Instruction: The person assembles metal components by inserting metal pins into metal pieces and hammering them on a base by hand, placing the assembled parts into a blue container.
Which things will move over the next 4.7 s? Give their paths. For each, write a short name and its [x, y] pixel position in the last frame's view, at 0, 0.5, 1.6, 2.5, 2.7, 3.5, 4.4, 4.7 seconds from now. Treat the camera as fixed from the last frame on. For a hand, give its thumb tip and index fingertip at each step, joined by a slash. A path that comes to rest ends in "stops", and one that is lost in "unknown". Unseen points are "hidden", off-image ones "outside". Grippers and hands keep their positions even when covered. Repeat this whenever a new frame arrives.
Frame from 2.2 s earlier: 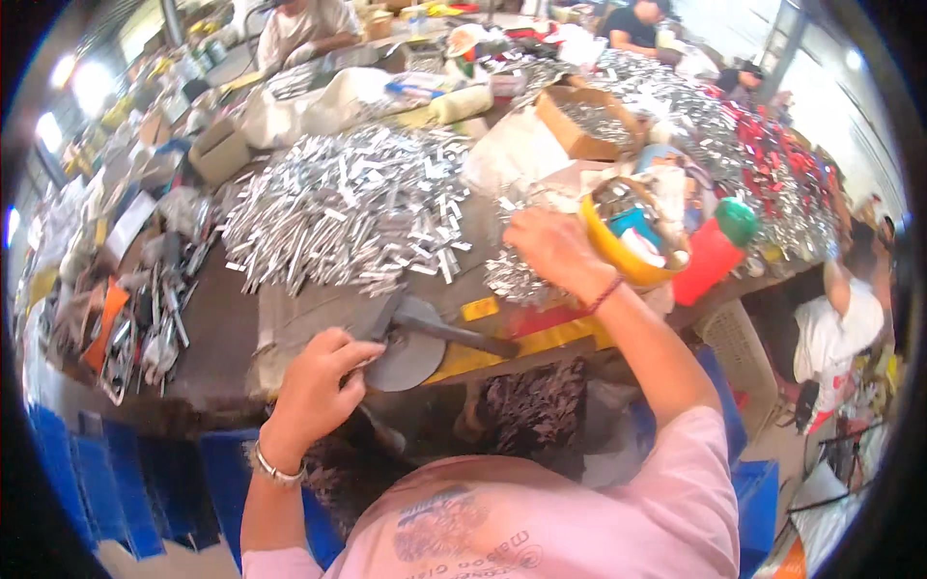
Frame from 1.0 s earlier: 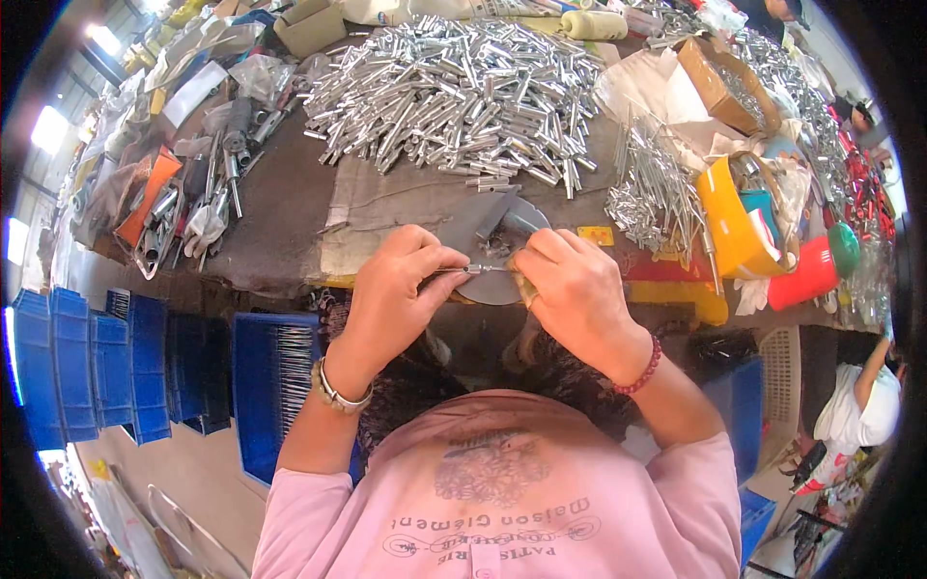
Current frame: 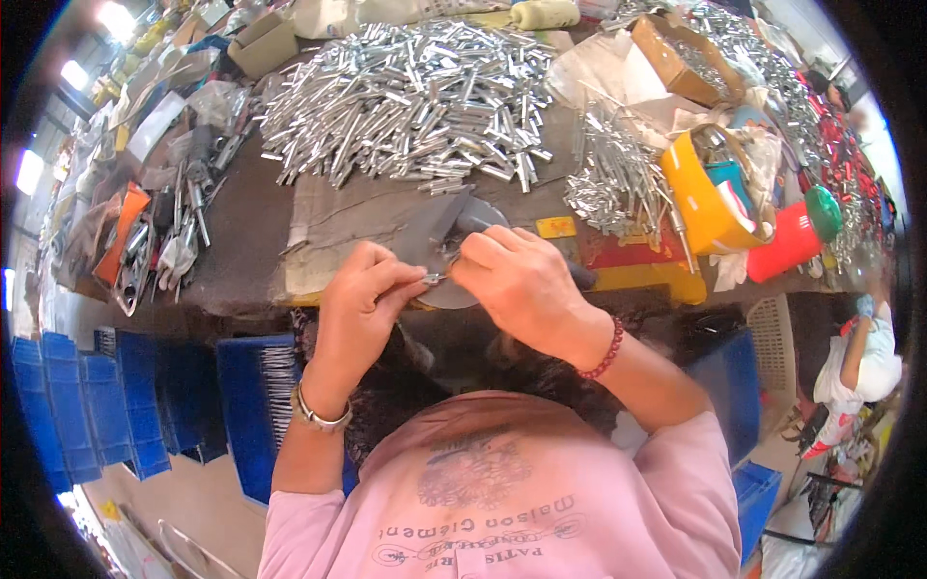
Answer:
dark-handled hammer: [479, 224] [479, 224] [479, 224] [483, 236] [495, 231] [485, 271] [497, 234] [497, 234]
thin metal rod: [445, 276] [476, 271] [465, 272] [473, 270] [479, 270] [451, 273] [459, 325] [444, 339]
left hand: [416, 289]/[414, 275] [417, 291]/[418, 275] [426, 287]/[424, 272] [426, 284]/[424, 272] [424, 285]/[422, 272] [426, 284]/[420, 272] [417, 310]/[399, 267] [424, 320]/[395, 274]
right hand: [474, 288]/[471, 284] [588, 188]/[582, 185] [465, 274]/[457, 262] [515, 246]/[495, 218] [544, 252]/[525, 222] [530, 298]/[504, 282] [476, 356]/[471, 339] [459, 374]/[446, 354]

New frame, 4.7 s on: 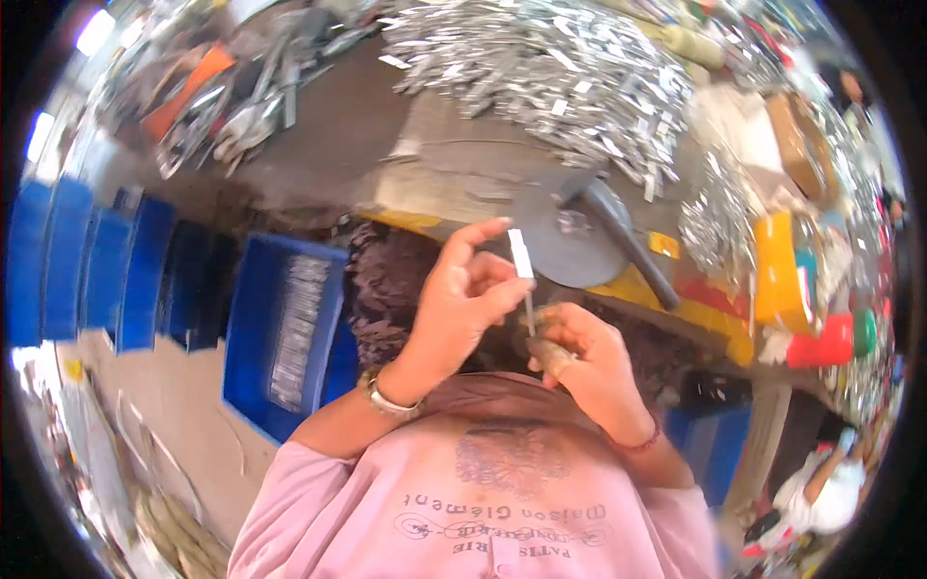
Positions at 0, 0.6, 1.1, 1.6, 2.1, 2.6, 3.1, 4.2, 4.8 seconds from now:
short silver metal sleeve: [520, 255] [291, 293] hidden hidden hidden hidden hidden hidden hidden
thin metal rod: [530, 311] [318, 305] hidden hidden hidden hidden hidden hidden hidden
short silver metal sleeve: hidden hidden hidden hidden hidden [455, 141] [527, 214] [541, 247] [539, 247]
thin metal rod: hidden hidden hidden hidden hidden hidden [700, 214] [570, 255] [584, 265]
left hand: [523, 285]/[504, 227] [298, 296]/[284, 290] [309, 279]/[294, 275] [342, 141]/[337, 130] [457, 120]/[459, 99] [450, 158]/[463, 125] [529, 235]/[534, 215] [528, 254]/[536, 238] [523, 255]/[531, 241]
right hand: [530, 351]/[522, 327] [616, 272]/[610, 257] [620, 285]/[613, 276] [585, 298]/[588, 290] [565, 301]/[567, 284] [716, 206]/[728, 184] [688, 217]/[687, 194] [599, 272]/[598, 270] [691, 242]/[688, 234]

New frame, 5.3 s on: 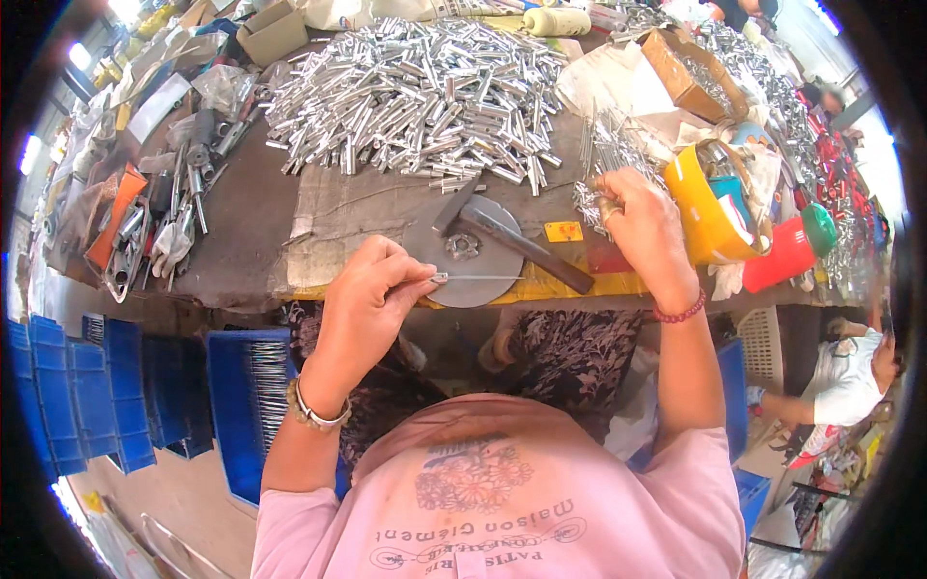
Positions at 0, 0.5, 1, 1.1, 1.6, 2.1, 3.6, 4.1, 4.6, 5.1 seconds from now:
dark-handled hammer: [510, 240] [510, 240] [510, 240] [510, 240] [510, 240] hidden [501, 261] [491, 274] [514, 227] [514, 227]
thin metal rod: [484, 276] [483, 278] [486, 277] [487, 277] [485, 277] [480, 272] [468, 269] [479, 268] [468, 302] [447, 333]
left hand: [425, 289]/[424, 274] [424, 288]/[425, 274] [430, 286]/[425, 272] [430, 287]/[426, 272] [426, 285]/[427, 271] [426, 285]/[428, 268] [428, 285]/[424, 273] [429, 287]/[423, 275] [428, 291]/[432, 270] [434, 310]/[402, 263]
right hand: [608, 204]/[600, 191] [598, 214]/[589, 206] [577, 211]/[570, 203] [583, 203]/[577, 194] [555, 211]/[557, 204] [464, 265]/[449, 235] [537, 296]/[517, 269] [534, 308]/[505, 282] [498, 329]/[500, 310] [459, 368]/[450, 355]

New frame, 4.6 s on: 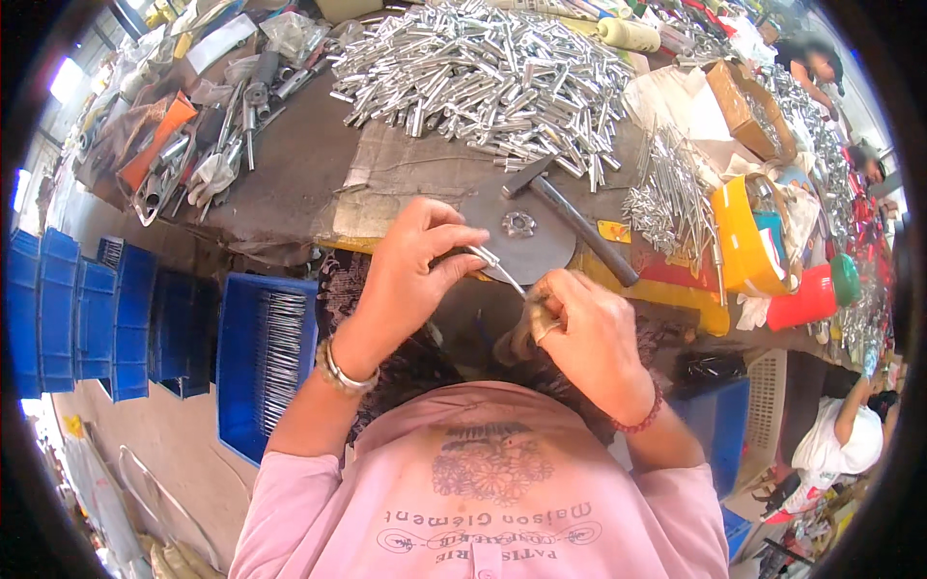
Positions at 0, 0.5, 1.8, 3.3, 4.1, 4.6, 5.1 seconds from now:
thin metal rod: [513, 282] [486, 310] hidden hidden hidden hidden hidden
left hand: [475, 264]/[484, 244] [478, 284]/[452, 233] [266, 318]/[261, 324] [506, 356]/[512, 344] [476, 342]/[488, 321] [410, 136]/[404, 104] [483, 240]/[484, 225]
right hand: [537, 314]/[543, 296] [490, 347]/[483, 333] [468, 342]/[457, 335] [405, 408]/[405, 394] [628, 148]/[641, 142] [622, 176]/[616, 160] [566, 256]/[561, 245]

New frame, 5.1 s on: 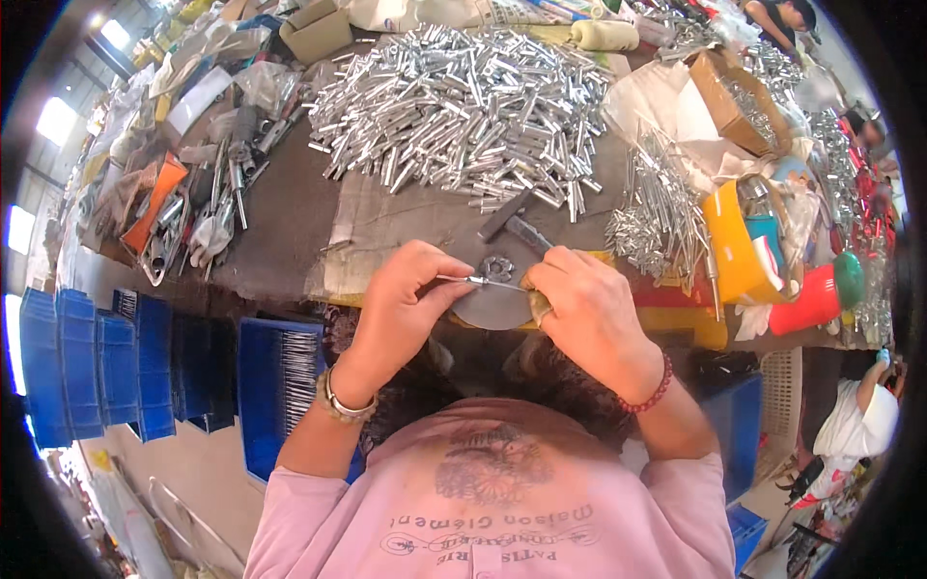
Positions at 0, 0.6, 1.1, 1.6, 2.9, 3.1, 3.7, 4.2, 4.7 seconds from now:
short silver metal sleeve: [462, 278] [461, 294] [465, 299] [466, 301] [446, 293] [453, 295] [474, 300] stops
thin metal rod: [504, 285] [502, 295] [499, 303] [491, 302] [475, 292] hidden hidden hidden [510, 298]
left hand: [463, 289]/[463, 275] [451, 303]/[451, 286] [456, 309]/[454, 294] [457, 309]/[456, 294] [432, 300]/[436, 288] [426, 296]/[425, 287] [459, 308]/[458, 296] stops

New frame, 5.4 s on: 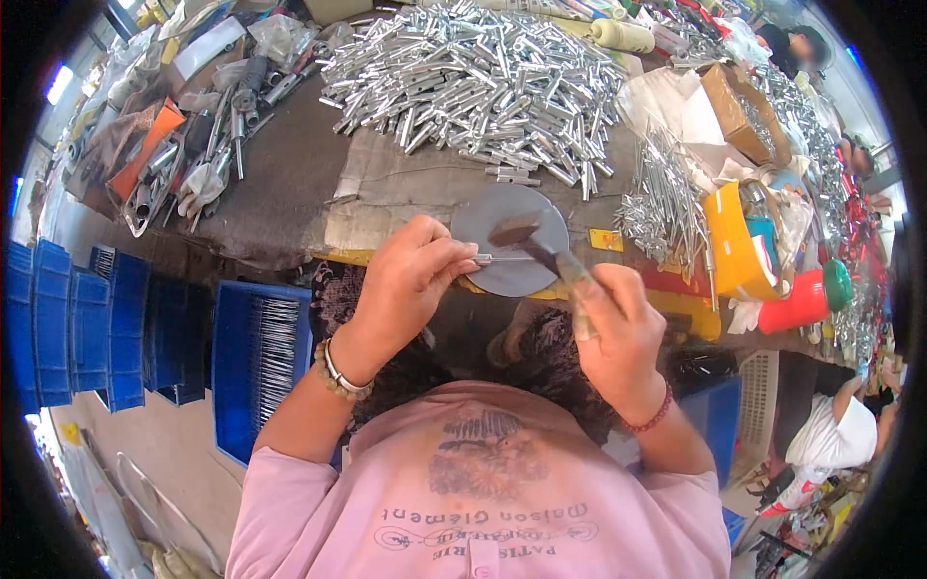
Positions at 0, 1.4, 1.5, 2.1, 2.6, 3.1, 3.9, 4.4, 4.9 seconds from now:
dark-handled hammer: [550, 261] [555, 226] stops
short silver metal sleeve: [481, 259] [412, 264] [336, 264] hidden hidden hidden hidden hidden hidden
thin metal rod: [514, 259] [434, 326] [371, 316] hidden hidden hidden hidden hidden hidden
short silver metal sleeve: hidden hidden hidden hidden hidden hidden [445, 158] [464, 249] [482, 253]
thin metal rod: hidden hidden hidden hidden hidden hidden [641, 163] [622, 143] [514, 252]
left hand: [461, 267]/[470, 249] [416, 293]/[393, 248] [343, 286]/[321, 255] [273, 344]/[258, 343] [241, 331]/[236, 338] [390, 136]/[384, 110] [439, 160]/[438, 129] [451, 253]/[456, 238] [462, 260]/[463, 248]
right hand: [579, 304]/[565, 273] [498, 336]/[493, 312] [531, 297]/[526, 276] [542, 279]/[539, 261] [523, 300]/[514, 289] [512, 315]/[499, 300] [648, 178]/[654, 160] [626, 177]/[627, 157] [535, 269]/[538, 261]

